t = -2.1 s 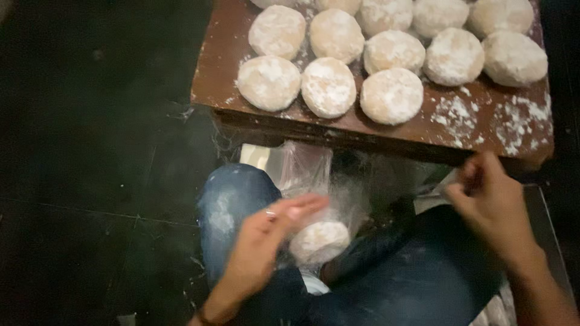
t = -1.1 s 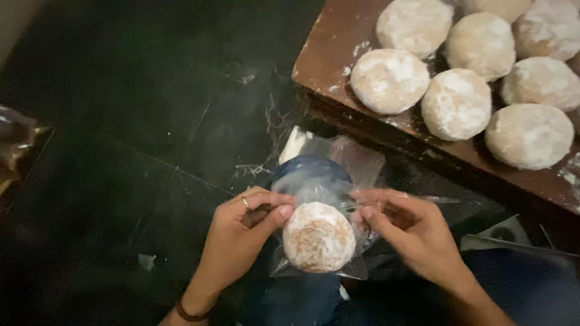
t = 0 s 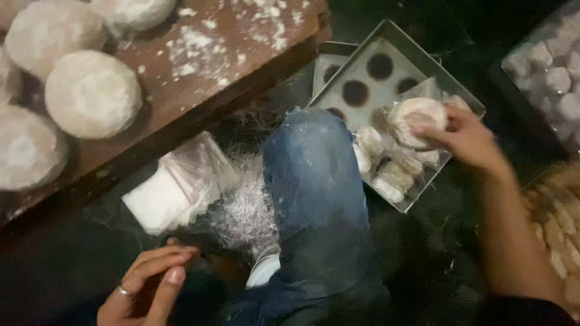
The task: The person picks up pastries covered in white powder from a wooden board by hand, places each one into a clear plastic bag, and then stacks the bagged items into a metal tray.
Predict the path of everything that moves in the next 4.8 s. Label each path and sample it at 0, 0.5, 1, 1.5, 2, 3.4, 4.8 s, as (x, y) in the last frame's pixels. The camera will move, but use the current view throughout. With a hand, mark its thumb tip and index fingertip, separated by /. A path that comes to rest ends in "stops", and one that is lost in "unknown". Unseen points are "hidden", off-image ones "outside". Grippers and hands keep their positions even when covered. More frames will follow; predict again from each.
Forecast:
round powdered pastry: (92, 94) (92, 94) (92, 94) (92, 94) (92, 94) (206, 218) (187, 258)
clear plastic bag: hidden hidden hidden (232, 199) (247, 251) (174, 209) (197, 245)
left hand: (179, 264)/(184, 257) (157, 261)/(163, 251) (195, 250)/(212, 239) (158, 234)/(120, 214) (216, 226)/(251, 212) (128, 236)/(162, 190) (155, 253)/(168, 231)
right hand: (420, 134)/(425, 121) (406, 115)/(409, 104) (200, 195)/(204, 191) (197, 182)/(203, 185) (296, 219)/(267, 212) (239, 234)/(240, 166) (230, 228)/(228, 222)

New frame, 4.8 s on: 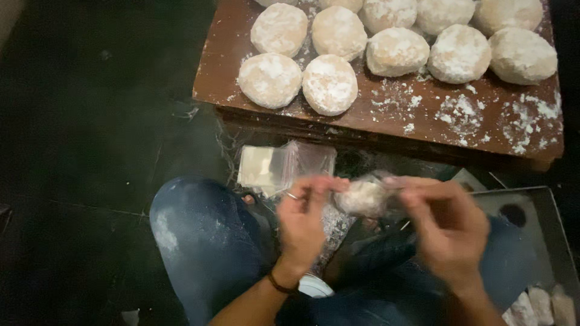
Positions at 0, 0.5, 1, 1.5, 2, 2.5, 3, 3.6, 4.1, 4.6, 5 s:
round powdered pastry: (364, 197) (350, 236) (307, 243) (261, 236) (253, 234) (319, 241) (555, 268) (512, 273) (502, 263) (511, 245) hidden
clear plastic bag: (364, 196) (352, 230) (311, 227) (258, 226) (250, 233) (324, 235) (562, 266) (513, 273) (502, 263) (511, 245) hidden
left hand: (327, 185)/(335, 178) (351, 214)/(361, 209) (256, 197)/(282, 187) (223, 224)/(230, 213) (202, 237)/(210, 235) (295, 225)/(294, 200) (313, 202)/(318, 195) (290, 192)/(294, 187) (289, 185)/(294, 179) (284, 181)/(287, 174) (260, 162)/(265, 158)
right hand: (410, 196)/(408, 193) (367, 221)/(364, 199) (386, 207)/(382, 183) (288, 204)/(282, 195) (296, 208)/(284, 215) (384, 188)/(378, 178) (549, 264)/(563, 260) (505, 267)/(509, 264) (491, 259)/(504, 252) (520, 236)/(527, 231) (413, 211)/(417, 212)

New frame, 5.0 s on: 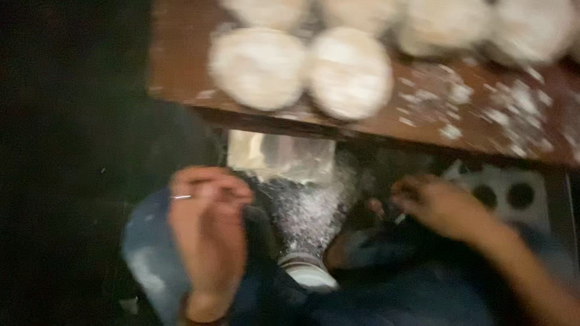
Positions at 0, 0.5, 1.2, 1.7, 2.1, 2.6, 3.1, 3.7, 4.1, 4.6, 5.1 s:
round powdered pastry: (349, 73) (349, 73) (349, 73) (349, 73) (349, 73) (349, 73) (349, 73) (349, 73) (349, 73) (415, 134) (356, 191)
clear plastic bag: hidden (256, 148) (262, 155) (289, 193) (223, 276) (246, 273) (266, 281) (428, 270) (311, 181) (283, 179) (322, 199)
left hand: (208, 184)/(216, 176) (284, 197)/(289, 189) (281, 200)/(289, 192) (272, 207)/(253, 180) (217, 290)/(202, 267) (205, 309)/(200, 275) (209, 290)/(208, 264) (366, 254)/(387, 240) (281, 176)/(295, 168) (252, 176)/(277, 157) (265, 181)/(284, 160)
right hand: (407, 206)/(411, 205) (267, 157)/(278, 147) (281, 155)/(286, 152) (320, 193)/(321, 187) (267, 262)/(269, 233) (275, 272)/(271, 253) (323, 274)/(318, 275) (383, 271)/(363, 225) (436, 201)/(441, 176) (404, 207)/(504, 96) (349, 241)/(399, 172)

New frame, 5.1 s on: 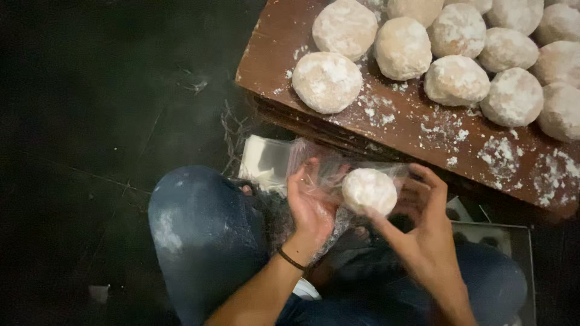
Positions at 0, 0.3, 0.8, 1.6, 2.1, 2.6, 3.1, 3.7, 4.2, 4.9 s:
round powdered pastry: (369, 192) (348, 200) (366, 215) hidden hidden (308, 256) (290, 244) (370, 309) (488, 283) hidden
clear plastic bag: (349, 184) (360, 207) (385, 217) hidden hidden (315, 245) (282, 244) (402, 312) (495, 283) hidden
left hand: (300, 169)/(317, 156) (317, 181)/(349, 180) (355, 207)/(360, 198) (385, 264)/(395, 246) (368, 264)/(374, 250) (257, 217)/(279, 200) (234, 228)/(234, 239) (373, 301)/(382, 300) (364, 236)/(369, 234) (265, 142)/(269, 141)
right hand: (367, 218)/(412, 169) (410, 220)/(442, 184) (425, 239)/(425, 230) (398, 260)/(412, 244) (375, 258)/(388, 240) (352, 238)/(349, 235) (328, 218)/(320, 225) outside/(374, 294) (487, 288)/(508, 282) (392, 226)/(388, 229)

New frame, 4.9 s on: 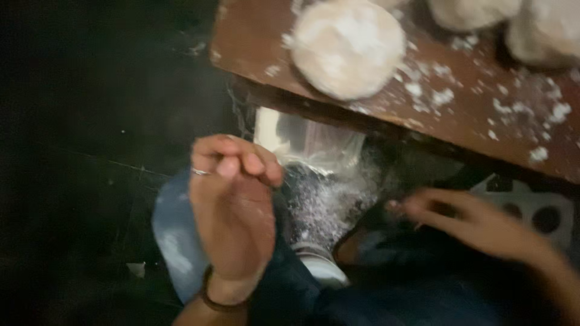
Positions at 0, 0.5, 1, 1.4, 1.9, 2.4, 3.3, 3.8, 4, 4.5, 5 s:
round powdered pastry: (348, 48) (348, 48) (348, 48) (348, 48) (348, 48) (428, 147) (387, 245) (443, 289) (416, 296) (416, 318) (372, 307)
clear plastic bag: hidden (276, 140) (383, 227) (453, 271) (328, 196) (308, 176) (389, 249) (451, 294) (423, 305) (427, 312) (375, 308)
left hand: (227, 161)/(236, 154) (207, 164)/(214, 163) (296, 178)/(302, 157) (383, 252)/(403, 236) (271, 181)/(292, 173) (256, 165)/(282, 159) (326, 228)/(348, 205) (378, 299)/(379, 285) (345, 260)/(353, 248) (400, 299)/(425, 266) outside
right hand: (426, 216)/(420, 215) (293, 141)/(299, 139) (434, 242)/(383, 211) (416, 282)/(398, 224) (419, 162)/(476, 90) (406, 193)/(562, 118) (459, 266)/(461, 251) (537, 324)/(542, 320) outside (524, 288)/(538, 284) outside/(439, 323)

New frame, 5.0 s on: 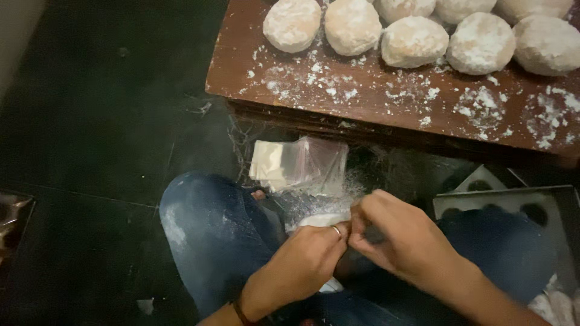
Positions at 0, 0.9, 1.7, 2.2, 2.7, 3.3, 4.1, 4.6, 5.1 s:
round powdered pastry: (322, 223) (282, 243) (292, 251) (418, 305) outside outside hidden hidden hidden
clear plastic bag: (322, 220) (270, 228) (281, 243) (448, 306) outside outside hidden hidden hidden
left hand: (348, 241)/(349, 238) (237, 219)/(245, 202) (241, 244)/(245, 237) (407, 283)/(422, 280) (296, 203)/(298, 202) (284, 196)/(282, 196) (304, 150)/(304, 144) (255, 149)/(258, 148) (259, 155)/(258, 150)
right hand: (352, 241)/(363, 223) (308, 205)/(300, 196) (325, 226)/(319, 222) outside/(439, 269) outside (545, 270)/(561, 257) (516, 211)/(512, 211) (304, 163)/(311, 159) (299, 146)/(300, 144)

